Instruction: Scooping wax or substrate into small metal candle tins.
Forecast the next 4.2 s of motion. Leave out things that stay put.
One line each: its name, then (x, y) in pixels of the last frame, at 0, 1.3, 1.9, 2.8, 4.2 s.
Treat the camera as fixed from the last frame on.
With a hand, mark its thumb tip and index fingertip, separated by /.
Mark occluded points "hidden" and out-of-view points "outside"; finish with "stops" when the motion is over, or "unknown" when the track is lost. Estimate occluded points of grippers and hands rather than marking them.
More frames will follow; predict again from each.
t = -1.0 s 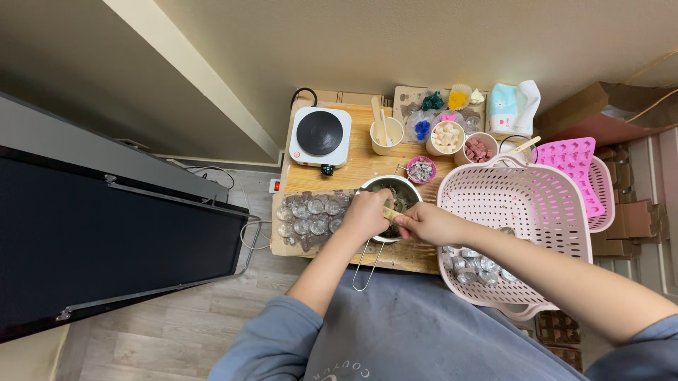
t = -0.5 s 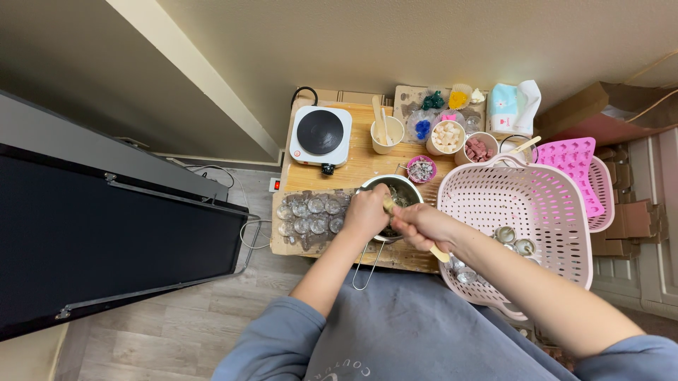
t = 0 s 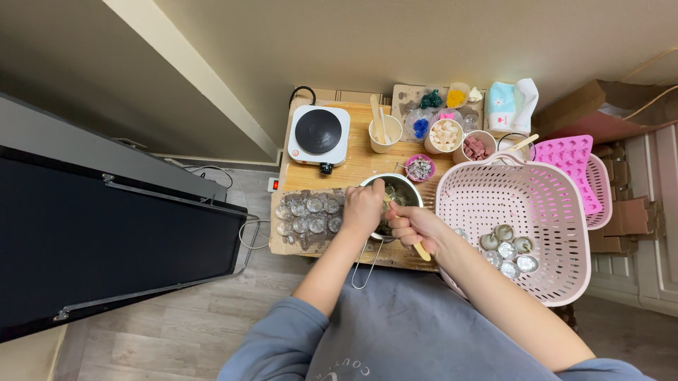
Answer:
flat wooden stick: (408, 230) (410, 206) (396, 210) (392, 185) (412, 196)
left hand: (379, 199)/(377, 193) (372, 207)/(377, 203) (381, 218)/(371, 201) (389, 214)/(388, 192) (393, 217)/(387, 199)
right hand: (393, 203)/(395, 215) (426, 221)/(425, 218) (415, 221)/(410, 216) (389, 206)/(392, 210) (418, 192)/(411, 199)

